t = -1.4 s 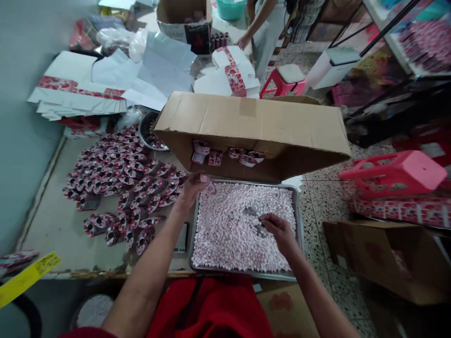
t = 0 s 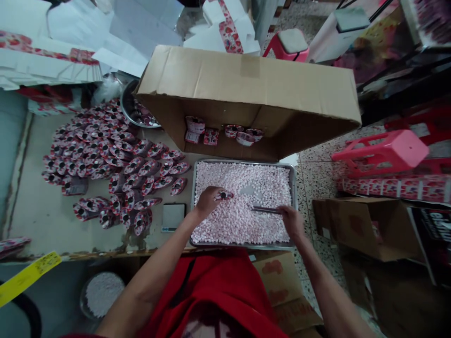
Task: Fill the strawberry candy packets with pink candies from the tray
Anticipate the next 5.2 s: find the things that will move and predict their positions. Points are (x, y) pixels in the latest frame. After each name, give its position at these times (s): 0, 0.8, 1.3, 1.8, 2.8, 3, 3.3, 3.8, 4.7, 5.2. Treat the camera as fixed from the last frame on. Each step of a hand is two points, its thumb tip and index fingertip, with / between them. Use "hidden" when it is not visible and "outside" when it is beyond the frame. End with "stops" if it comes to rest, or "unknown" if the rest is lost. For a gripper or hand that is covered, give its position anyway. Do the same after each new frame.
long narrow metal scoop: (268, 210) (234, 195) (251, 198) (254, 207) (252, 199) (255, 186) (242, 183) (273, 189) (226, 193) (261, 193)
strawberry candy packet: (223, 195) (213, 197) (205, 208) (147, 233) (141, 214) (140, 210) stops
strawberry candy packet: (195, 125) (195, 125) (195, 125) (195, 125) (200, 132) (215, 167) (220, 183) (216, 184) (210, 194) (197, 206)
left hand: (222, 199)/(224, 191) (215, 200)/(216, 194) (205, 211)/(205, 204) (151, 234)/(145, 232) (197, 139)/(202, 134) (211, 169)/(213, 159) (219, 186)/(224, 179) (215, 188)/(216, 181) (210, 198)/(212, 191) (194, 211)/(195, 204)
right hand: (277, 206)/(273, 208) (246, 192)/(241, 194) (266, 198)/(263, 197) (257, 207)/(256, 207) (258, 199)/(256, 200) (263, 190)/(260, 190) (255, 182)/(251, 183) (282, 190)/(277, 190) (237, 190)/(232, 192) (276, 194)/(273, 193)

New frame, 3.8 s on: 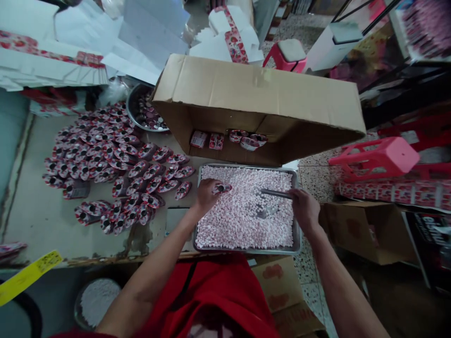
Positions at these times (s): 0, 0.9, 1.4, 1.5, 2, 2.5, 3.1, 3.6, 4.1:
long narrow metal scoop: (278, 193) (233, 198) (265, 198) (280, 198) (241, 194) (259, 199) (244, 194) (264, 207) (255, 201)
strawberry candy packet: (221, 189) (215, 198) (203, 210) (185, 221) (137, 235) stops
strawberry candy packet: (216, 142) (216, 142) (216, 142) (216, 142) (216, 142) (219, 141) (223, 195) (222, 202) (217, 199)
left hand: (220, 192)/(221, 185) (215, 202)/(217, 196) (200, 215)/(201, 208) (186, 223)/(182, 218) (166, 207)/(159, 203) (217, 149)/(220, 140) (224, 199)/(228, 191) (215, 207)/(221, 197) (211, 206)/(216, 196)
right hand: (286, 194)/(281, 194) (244, 195)/(239, 197) (280, 198)/(278, 198) (290, 197)/(289, 196) (238, 194)/(236, 196) (265, 203)/(262, 203) (257, 191)/(251, 193) (272, 204)/(270, 205) (257, 201)/(254, 201)

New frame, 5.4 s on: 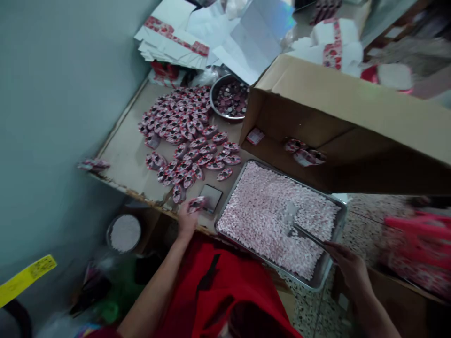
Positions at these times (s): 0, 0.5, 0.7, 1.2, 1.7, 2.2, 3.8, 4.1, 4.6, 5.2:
long narrow metal scoop: (311, 238) (271, 218) (273, 217) (296, 217) (276, 201) (304, 225) hidden (284, 214) (280, 214) (307, 203)
strawberry candy packet: (197, 204) (192, 200) (189, 199) (185, 195) stops
strawberry candy packet: (255, 136) (255, 136) (254, 134) (257, 182) (249, 196) (255, 195) (193, 177) (181, 173) (163, 167) (139, 159)
strawberry candy packet: hidden hidden hidden (291, 145) (291, 145) (291, 145) (291, 145) (291, 145) (290, 144) (267, 176)
left hand: (202, 205)/(198, 200) (211, 178)/(211, 172) (255, 144)/(262, 138) (263, 173)/(262, 177) (255, 187)/(252, 193) (255, 198)/(261, 192) (197, 176)/(191, 169) unknown
right hand: (326, 244)/(324, 243) (270, 216)/(267, 217) (272, 215)/(268, 216) (306, 221)/(300, 220) (288, 208)/(283, 207) (314, 230)/(310, 231) unknown

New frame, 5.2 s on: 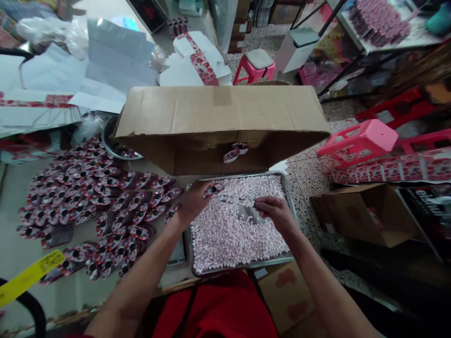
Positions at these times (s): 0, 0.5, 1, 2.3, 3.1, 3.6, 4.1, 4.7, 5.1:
long narrow metal scoop: (248, 203) (230, 206) (239, 193) (259, 217) (243, 221) (234, 223) (252, 218) (254, 205) (227, 209)
strawberry candy packet: (213, 190) (215, 205) (197, 211) (219, 220) (40, 259) (73, 238) hidden hidden hidden
strawberry candy packet: (231, 156) (231, 156) (231, 156) (231, 156) (231, 156) (231, 156) (234, 152) (218, 201) (208, 207)
left hand: (210, 193)/(214, 184) (216, 210)/(219, 203) (194, 218)/(196, 209) (215, 229)/(220, 219) (54, 256)/(39, 252) (78, 242)/(72, 236) (238, 159)/(234, 152) (223, 210)/(216, 197) (216, 214)/(209, 204)
right hand: (255, 204)/(254, 203) (245, 204)/(241, 203) (238, 192)/(239, 192) (267, 217)/(268, 214) unknown

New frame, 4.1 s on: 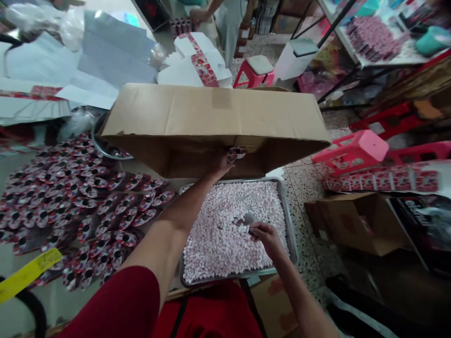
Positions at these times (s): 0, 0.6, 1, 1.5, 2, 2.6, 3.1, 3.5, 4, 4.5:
long narrow metal scoop: (248, 226) (251, 213) (223, 216) (247, 216) (234, 218) (223, 220) (226, 219) (228, 218) (257, 222) (241, 200)
strawberry candy packet: (232, 157) (213, 207) (203, 213) (194, 216) (200, 215) (203, 219) outside (57, 295) stops
strawberry candy packet: (240, 151) (240, 151) (240, 151) (240, 151) (240, 151) (240, 151) (240, 151) (240, 151) (236, 152) (211, 197)
left hand: (236, 164)/(232, 157) (218, 217)/(212, 203) (210, 221)/(203, 210) (201, 223)/(198, 212) (200, 222)/(203, 213) (204, 227)/(204, 219) (39, 333)/outside unknown
right hand: (251, 228)/(251, 229) (260, 212)/(259, 211) (229, 215)/(225, 216) (250, 215)/(252, 216) (242, 217)/(242, 215) (238, 217)/(234, 216) unknown

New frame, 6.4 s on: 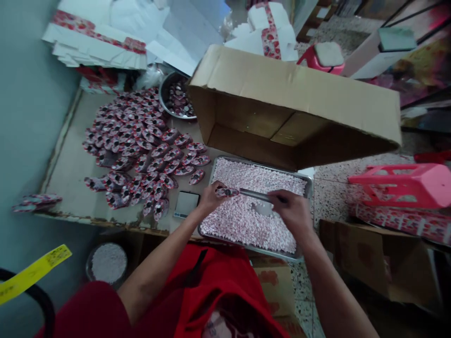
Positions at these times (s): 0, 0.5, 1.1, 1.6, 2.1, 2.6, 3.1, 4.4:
long narrow metal scoop: (256, 195) (216, 216) (187, 191) stops
strawberry candy packet: (161, 208) (161, 208) (161, 208) (166, 201) (166, 187) (163, 174) hidden hidden
strawberry candy packet: (227, 192) (110, 240) (117, 210) stops
bunch of strawberry candy packets: (171, 163) (171, 163) (171, 163) (171, 169) (166, 166) (160, 157) (158, 154) (158, 154)
left hand: (230, 198)/(225, 191) (113, 237)/(102, 243) (140, 223)/(124, 222) (167, 199)/(137, 202) (169, 183)/(139, 186) (165, 172)/(136, 174) (150, 186)/(126, 185) (212, 165)/(217, 164)
right hand: (272, 198)/(270, 197) (229, 227)/(228, 223) (205, 187)/(208, 172) (200, 180)/(199, 153) (193, 173)/(187, 151) (189, 156)/(177, 141) (184, 155)/(174, 136) (209, 150)/(216, 151)

